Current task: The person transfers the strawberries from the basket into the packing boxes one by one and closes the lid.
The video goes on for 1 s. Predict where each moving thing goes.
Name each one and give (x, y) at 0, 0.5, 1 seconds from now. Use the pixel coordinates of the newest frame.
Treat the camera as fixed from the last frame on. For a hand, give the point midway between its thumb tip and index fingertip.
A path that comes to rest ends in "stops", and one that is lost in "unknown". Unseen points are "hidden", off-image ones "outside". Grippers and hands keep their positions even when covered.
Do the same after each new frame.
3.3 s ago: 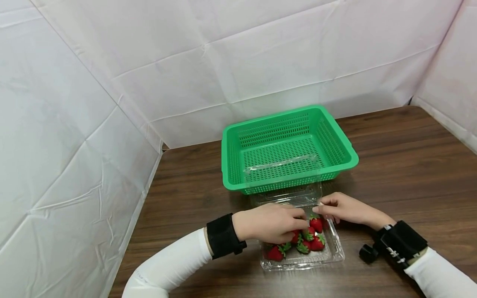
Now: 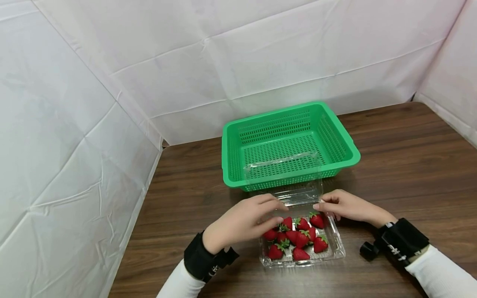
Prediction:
left hand: (284, 214) (252, 200) unknown
right hand: (322, 207) (315, 197) unknown

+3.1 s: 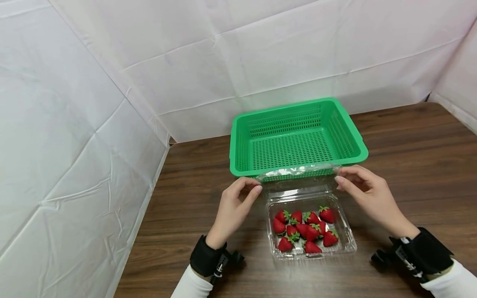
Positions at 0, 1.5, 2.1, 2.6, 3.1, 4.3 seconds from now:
clear plastic clamshell box: (309, 220) (305, 229) (304, 221) (305, 220) (303, 219) (301, 218)
left hand: (262, 186) (265, 233) (269, 234) (265, 209) (268, 221) (265, 222)
right hand: (336, 176) (348, 229) (339, 222) (338, 207) (341, 223) (337, 219)

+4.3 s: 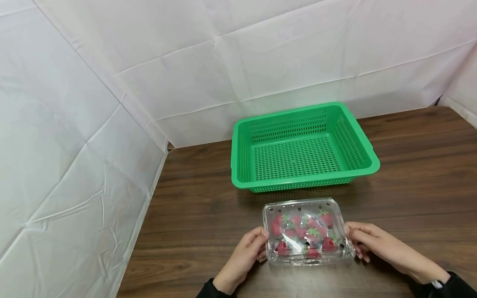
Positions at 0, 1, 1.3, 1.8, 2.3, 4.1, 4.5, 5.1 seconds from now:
right hand: (346, 233) (350, 252) (349, 255) (350, 262) (342, 227) (346, 228) unknown

